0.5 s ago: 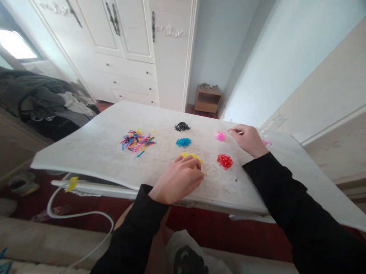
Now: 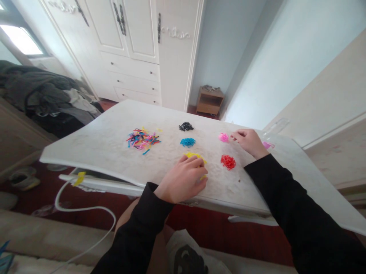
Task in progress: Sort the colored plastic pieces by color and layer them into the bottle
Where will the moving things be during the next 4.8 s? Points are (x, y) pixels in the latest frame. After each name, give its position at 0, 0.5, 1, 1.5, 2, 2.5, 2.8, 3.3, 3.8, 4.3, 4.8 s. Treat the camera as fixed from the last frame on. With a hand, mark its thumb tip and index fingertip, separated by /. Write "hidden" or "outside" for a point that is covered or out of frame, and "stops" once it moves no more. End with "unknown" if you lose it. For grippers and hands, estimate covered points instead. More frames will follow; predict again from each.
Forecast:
small yellow plastic piece: (206, 176) (204, 166) hidden hidden hidden hidden hidden hidden hidden hidden hidden
left hand: (205, 177)/(204, 180) (200, 169)/(204, 173) (195, 167)/(200, 169) (142, 147)/(142, 144) (139, 148)/(143, 147) (132, 145)/(136, 144) (129, 142)/(132, 142) (131, 152)/(133, 153) (133, 157)/(132, 158) (133, 149)/(133, 150) (133, 147)/(135, 146)

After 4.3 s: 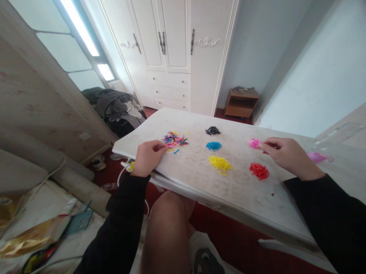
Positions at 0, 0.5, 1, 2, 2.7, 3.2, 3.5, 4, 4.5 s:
small blue plastic piece: (176, 151) (176, 151) (176, 151) hidden hidden hidden (241, 151) (214, 141) hidden
small yellow plastic piece: (170, 151) (170, 151) (170, 151) hidden (203, 151) (229, 150) (249, 150) (252, 147) (243, 150)
left hand: (167, 148)/(167, 149) (167, 146)/(168, 146) (165, 147)/(166, 148) (177, 151)/(178, 153) (197, 150)/(200, 153) (238, 158)/(240, 162) (237, 150)/(237, 153) (215, 141)/(213, 143) (233, 154)/(228, 151)
right hand: (259, 146)/(260, 150) (260, 146)/(260, 150) (258, 145)/(260, 150) (260, 147)/(258, 150) (253, 150)/(252, 152) (243, 164)/(241, 161) (253, 151)/(251, 154) (255, 149)/(251, 149) (246, 154)/(244, 154)

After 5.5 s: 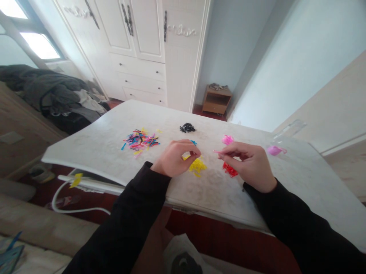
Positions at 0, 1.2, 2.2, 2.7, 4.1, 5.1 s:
small pink plastic piece: (217, 151) (234, 139) hidden hidden hidden hidden
left hand: (197, 155)/(201, 159) (195, 159)/(196, 162) (152, 144)/(154, 143) (151, 142)/(152, 144) (145, 141)/(147, 133) (145, 147)/(147, 143)
right hand: (220, 154)/(219, 156) (235, 139)/(236, 139) (232, 139)/(232, 140) (232, 140)/(232, 142) (232, 142)/(233, 143) (232, 142)/(233, 145)

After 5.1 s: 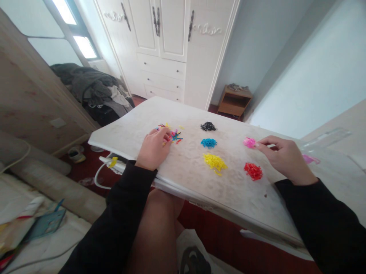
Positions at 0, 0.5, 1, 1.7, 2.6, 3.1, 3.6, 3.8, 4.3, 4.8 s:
small blue plastic piece: hidden hidden (187, 145) hidden (235, 160) (231, 167) (209, 149) (206, 137) hidden hidden
small red plastic piece: hidden hidden (182, 145) hidden hidden hidden hidden (243, 158) (248, 147) (265, 136)
left hand: (169, 141)/(171, 138) (168, 140)/(172, 137) (183, 145)/(183, 140) (227, 169)/(235, 159) (219, 163)/(222, 158) (228, 170)/(225, 171) (209, 151)/(209, 155) (202, 139)/(202, 144) (200, 138)/(201, 141) (198, 141)/(201, 140)
right hand: (257, 144)/(257, 148) (255, 145)/(257, 149) (249, 150)/(249, 154) (237, 172)/(226, 170) (240, 158)/(238, 161) (234, 166)/(233, 168) (243, 159)/(243, 162) (243, 159)/(243, 163) (252, 149)/(247, 150) (266, 133)/(267, 131)

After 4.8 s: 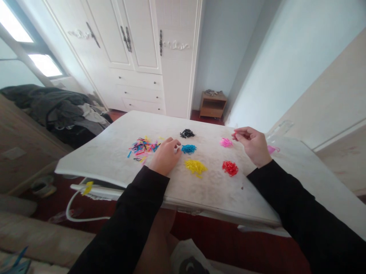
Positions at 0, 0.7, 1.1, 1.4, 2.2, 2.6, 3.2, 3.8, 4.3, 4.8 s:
small red plastic piece: (234, 135) (226, 155) (227, 161) hidden hidden hidden hidden hidden hidden hidden
small red plastic piece: hidden hidden hidden hidden hidden hidden hidden (195, 157) (212, 159) (204, 152)
small pink plastic piece: hidden hidden hidden hidden hidden hidden hidden hidden (215, 158) (235, 136)
small black plastic piece: hidden hidden hidden hidden hidden hidden hidden hidden (209, 156) (204, 150)
left hand: (178, 149)/(181, 147) (178, 150)/(181, 149) (178, 150)/(181, 150) (178, 150)/(181, 151) (137, 140)/(137, 140) (139, 146)/(137, 148) (133, 137)/(129, 138) (201, 161)/(194, 152) (218, 161)/(211, 153) (211, 152)/(201, 149)
right hand: (234, 133)/(235, 131) (228, 156)/(226, 149) (228, 161)/(226, 157) (226, 157)/(225, 158) (224, 150)/(223, 150) (224, 151)/(222, 151) (224, 151)/(221, 152) (218, 159)/(216, 157) (215, 161)/(214, 162) (232, 137)/(234, 137)

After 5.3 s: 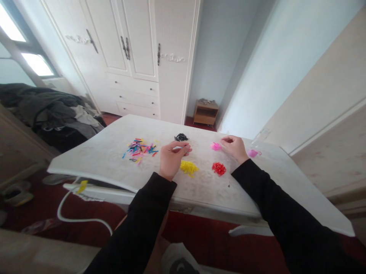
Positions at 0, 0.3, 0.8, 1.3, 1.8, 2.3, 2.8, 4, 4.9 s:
small red plastic piece: (196, 152) (196, 151) (196, 150) (219, 155) (220, 159) (221, 161) hidden hidden hidden
small black plastic piece: hidden hidden hidden (190, 143) (180, 133) (181, 134) hidden hidden hidden
left hand: (193, 145)/(189, 146) (194, 147)/(191, 145) (200, 151)/(192, 151) (194, 144)/(190, 145) (180, 131)/(180, 132) (181, 136)/(181, 135) (181, 134)/(182, 137) (142, 144)/(140, 144) (177, 150)/(170, 147)
right hand: (221, 140)/(222, 141) (208, 148)/(209, 145) (198, 151)/(198, 151) (220, 156)/(220, 157) (222, 159)/(221, 160) (222, 160)/(222, 163) (222, 161)/(223, 163) (222, 162)/(222, 165) (221, 165)/(221, 168)

